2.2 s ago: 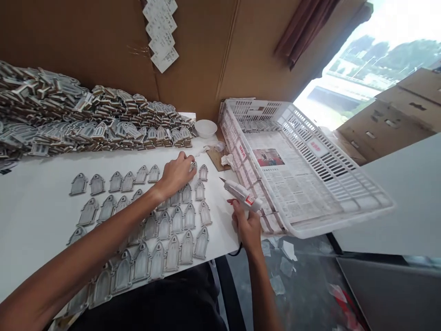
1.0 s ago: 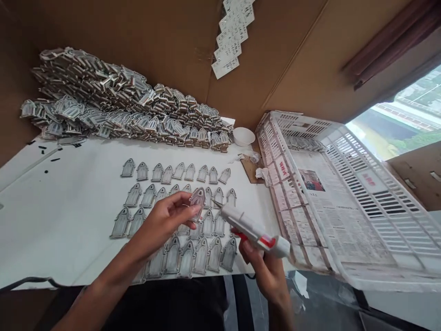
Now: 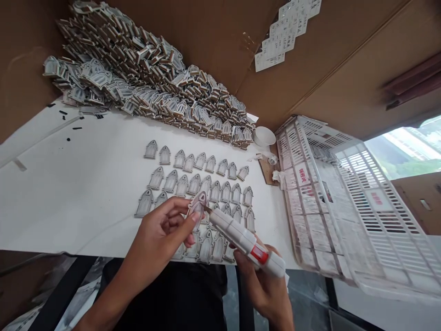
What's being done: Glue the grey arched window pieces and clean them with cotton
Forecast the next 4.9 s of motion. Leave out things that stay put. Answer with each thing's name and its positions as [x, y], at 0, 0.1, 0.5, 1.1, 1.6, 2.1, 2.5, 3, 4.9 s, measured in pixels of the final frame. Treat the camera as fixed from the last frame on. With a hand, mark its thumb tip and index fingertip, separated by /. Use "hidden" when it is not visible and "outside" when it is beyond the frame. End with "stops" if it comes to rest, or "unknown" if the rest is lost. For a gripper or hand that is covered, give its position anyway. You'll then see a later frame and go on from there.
white and red glue gun: [247, 243] [246, 242] [242, 242] [250, 250] [237, 251] [235, 258] [256, 237] hidden [270, 226]
grey arched window piece: [198, 206] [197, 206] [196, 204] [191, 212] [193, 213] [194, 214] [198, 192] [253, 171] [252, 177]
left hand: [201, 214]/[194, 214] [201, 213]/[193, 213] [196, 211]/[193, 206] [195, 214]/[188, 215] [196, 214]/[190, 216] [199, 219]/[193, 218] [207, 196]/[197, 196] [258, 174]/[249, 169] unknown
right hand: [236, 251]/[233, 259] [236, 252]/[232, 258] [239, 258]/[235, 253] [243, 264]/[239, 263] [230, 264]/[230, 277] [231, 269]/[233, 280] [261, 249]/[253, 239] unknown

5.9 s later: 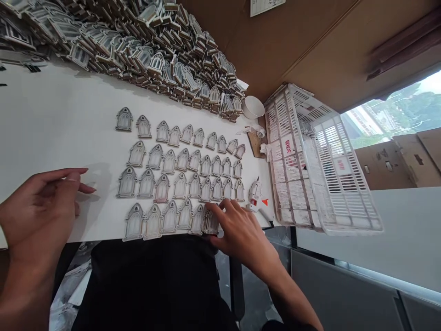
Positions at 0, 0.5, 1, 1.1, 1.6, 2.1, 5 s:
stack of grey arched window pieces: [211, 221] [199, 222] [187, 217] [185, 218] [182, 220] [164, 225] outside
left hand: [82, 176]/[83, 170] [81, 177]/[83, 170] [81, 179]/[85, 173] [81, 179]/[85, 173] [77, 180]/[83, 174] [74, 182]/[82, 178] [26, 188]/[61, 183]
right hand: [216, 232]/[209, 212] [203, 235]/[199, 217] [197, 230]/[193, 210] [192, 229]/[187, 209] [185, 230]/[184, 209] [173, 235]/[164, 211] outside

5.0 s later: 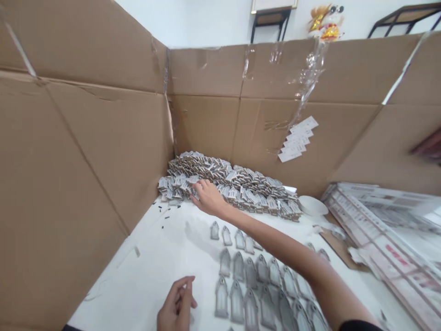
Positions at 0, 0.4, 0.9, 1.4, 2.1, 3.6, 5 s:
stack of grey arched window pieces: outside outside outside outside [227, 290] [261, 305] [270, 297]
left hand: [191, 280]/[191, 278] [198, 276]/[197, 273] [199, 280]/[200, 275] [200, 280]/[201, 276] [200, 282]/[202, 281] [200, 280]/[202, 279] [199, 279]/[200, 275]
right hand: [192, 196]/[194, 188] outside/[249, 316] outside outside [231, 311]/[225, 279] [265, 322]/[257, 288] [273, 318]/[265, 280]

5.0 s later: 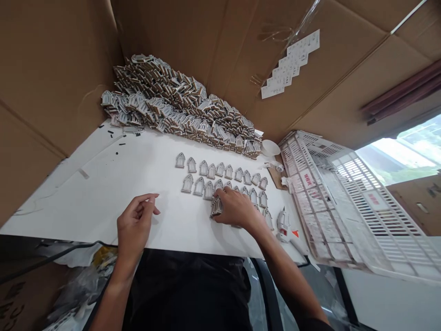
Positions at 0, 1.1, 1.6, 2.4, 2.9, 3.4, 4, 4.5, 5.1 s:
stack of grey arched window pieces: [217, 207] [169, 115] [166, 109] hidden hidden hidden hidden hidden hidden
stack of grey arched window pieces: hidden hidden hidden [229, 209] [230, 210] [239, 213] [251, 212] [260, 210] [260, 212]
right hand: [216, 217]/[216, 197] [164, 122]/[168, 110] [157, 112]/[165, 109] [223, 196]/[224, 185] [229, 220]/[225, 200] [239, 225]/[235, 205] [254, 223]/[247, 203] [261, 221]/[254, 201] [265, 224]/[257, 204]

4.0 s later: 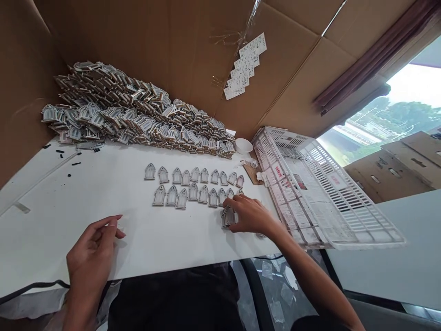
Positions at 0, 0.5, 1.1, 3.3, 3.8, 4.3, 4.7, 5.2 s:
stack of grey arched window pieces: [228, 217] [237, 213] [237, 215] [142, 143] [80, 114] [89, 119] hidden hidden
right hand: [232, 227]/[225, 208] [239, 224]/[231, 204] [244, 225]/[235, 206] [145, 154]/[139, 138] [77, 118]/[83, 105] [91, 129]/[94, 115] [147, 189]/[139, 172] [154, 179]/[144, 171]

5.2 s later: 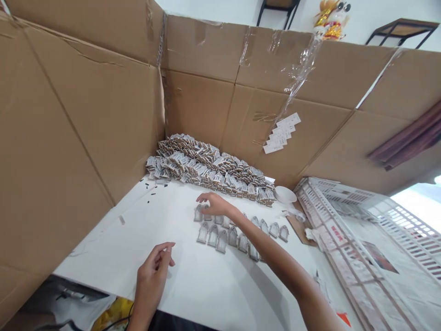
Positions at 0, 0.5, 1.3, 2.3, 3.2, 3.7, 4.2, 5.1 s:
stack of grey arched window pieces: [198, 213] [197, 221] [208, 211] [224, 211] [231, 215] [228, 217] [238, 214] [247, 216]
right hand: [203, 212]/[197, 204] [195, 231]/[193, 215] [210, 220]/[203, 208] [225, 222]/[218, 209] [231, 226]/[225, 213] [229, 229]/[223, 215] [239, 222]/[233, 210] [250, 225]/[243, 213]

